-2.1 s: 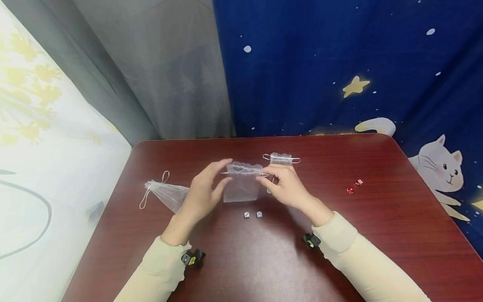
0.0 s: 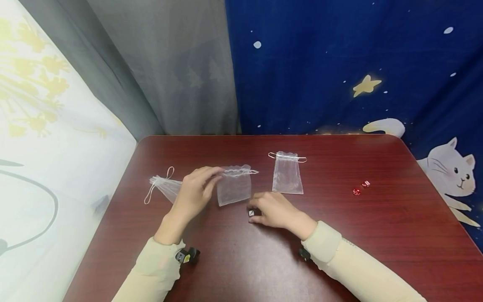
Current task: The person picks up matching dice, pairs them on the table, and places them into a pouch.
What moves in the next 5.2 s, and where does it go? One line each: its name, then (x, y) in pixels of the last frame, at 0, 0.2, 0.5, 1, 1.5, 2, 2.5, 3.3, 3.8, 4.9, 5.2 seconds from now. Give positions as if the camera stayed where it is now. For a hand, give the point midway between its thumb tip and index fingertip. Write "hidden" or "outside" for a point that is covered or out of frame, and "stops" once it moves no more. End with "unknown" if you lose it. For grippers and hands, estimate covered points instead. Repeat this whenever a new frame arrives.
sheer white drawstring pouch: (234, 186) (234, 186) (234, 187) (233, 187) (234, 188) (240, 191) (250, 193) (240, 190) stops
white die: (251, 213) (251, 213) (251, 212) (257, 194) (264, 174) (253, 170) (245, 174) (239, 202) stops
white die: (264, 214) (264, 214) (264, 214) (264, 214) (264, 214) (264, 214) (264, 214) (264, 214) (264, 214) (263, 211) (266, 196)
left hand: (218, 174) (218, 175) (218, 175) (218, 175) (218, 175) (228, 178) (234, 181) (224, 181) stops
right hand: (244, 217) (244, 217) (244, 214) (250, 196) (257, 178) (248, 173) (239, 178) (255, 176) (260, 192) (258, 214) (260, 200)

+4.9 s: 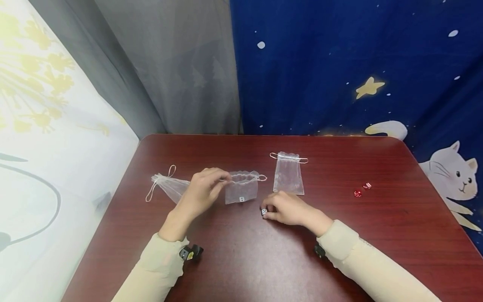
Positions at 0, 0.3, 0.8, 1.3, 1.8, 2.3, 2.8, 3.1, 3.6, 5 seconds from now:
sheer white drawstring pouch: (241, 188) (242, 189) (241, 190) (245, 191) (247, 191) (247, 186) (246, 184) (245, 185) (239, 181) (233, 171)
white die: (241, 199) (242, 200) (241, 201) (245, 202) (242, 201) (242, 197) (241, 196) (241, 202) (234, 191) (227, 181)
white die: (264, 211) (267, 196) (267, 170) (257, 176) (248, 202) (248, 197) (248, 195) (247, 202) (239, 193) (231, 186)
left hand: (226, 181) (226, 182) (226, 183) (231, 184) (232, 184) (232, 181) (227, 172) (218, 167) (203, 166) (203, 161)
right hand: (259, 214) (261, 200) (261, 175) (251, 180) (255, 182) (260, 181) (263, 181) (267, 179) (274, 171) (258, 158)

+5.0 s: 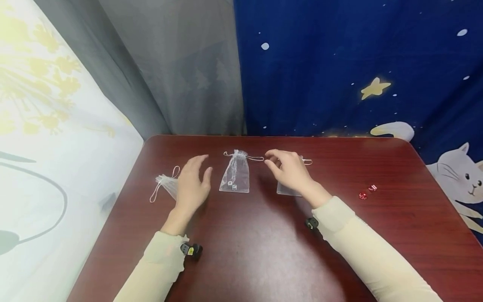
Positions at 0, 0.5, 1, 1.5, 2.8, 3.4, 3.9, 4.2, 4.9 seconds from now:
left hand: (206, 162) (250, 187) (270, 199) (278, 201) stops
right hand: (261, 159) (273, 167) (287, 173) (293, 179) (323, 185) (338, 189) (347, 191) (353, 193) (356, 196)

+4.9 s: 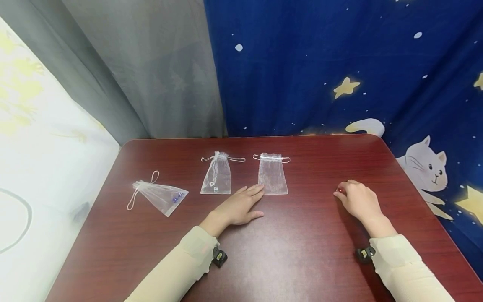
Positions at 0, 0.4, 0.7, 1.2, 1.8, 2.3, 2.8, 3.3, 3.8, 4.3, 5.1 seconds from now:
red die: (339, 190) (334, 187) (330, 186) (315, 189) (303, 191) (293, 193) (282, 199) (270, 206) (263, 215) stops
right hand: (333, 191) (328, 189) (323, 189) (310, 191) (296, 193) (285, 196) (275, 200) (263, 209) (256, 219) (256, 216) (275, 200)

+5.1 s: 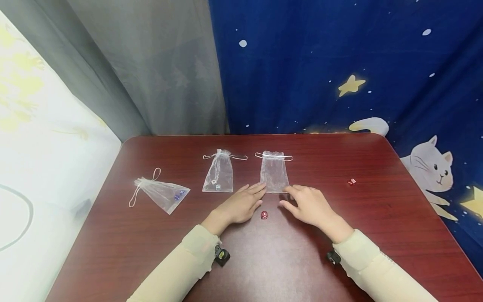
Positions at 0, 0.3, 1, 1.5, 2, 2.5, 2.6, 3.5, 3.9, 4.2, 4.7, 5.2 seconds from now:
red die: (352, 181) (352, 181) (352, 181) (352, 181) hidden hidden hidden (353, 181) (351, 182) (343, 182) (333, 183) (322, 185)
right hand: (278, 199) (288, 195) (306, 187) (319, 185) (330, 183) (340, 181) (342, 181) (345, 182) (344, 182) (337, 183) (326, 184) (315, 186)

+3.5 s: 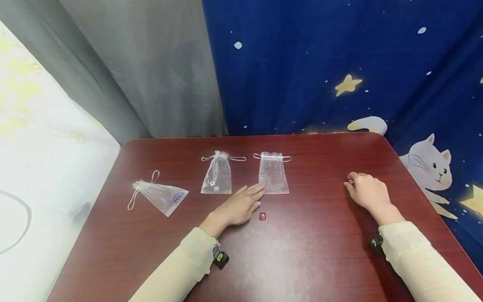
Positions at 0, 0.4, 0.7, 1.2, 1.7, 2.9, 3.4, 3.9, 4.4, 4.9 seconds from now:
red die: (351, 181) (349, 182) (341, 182) (331, 183) (320, 185) (288, 202) (277, 215) stops
right hand: (344, 182) (342, 182) (335, 183) (324, 185) (313, 187) (280, 205) (271, 218) (268, 219) (266, 218) (273, 197)

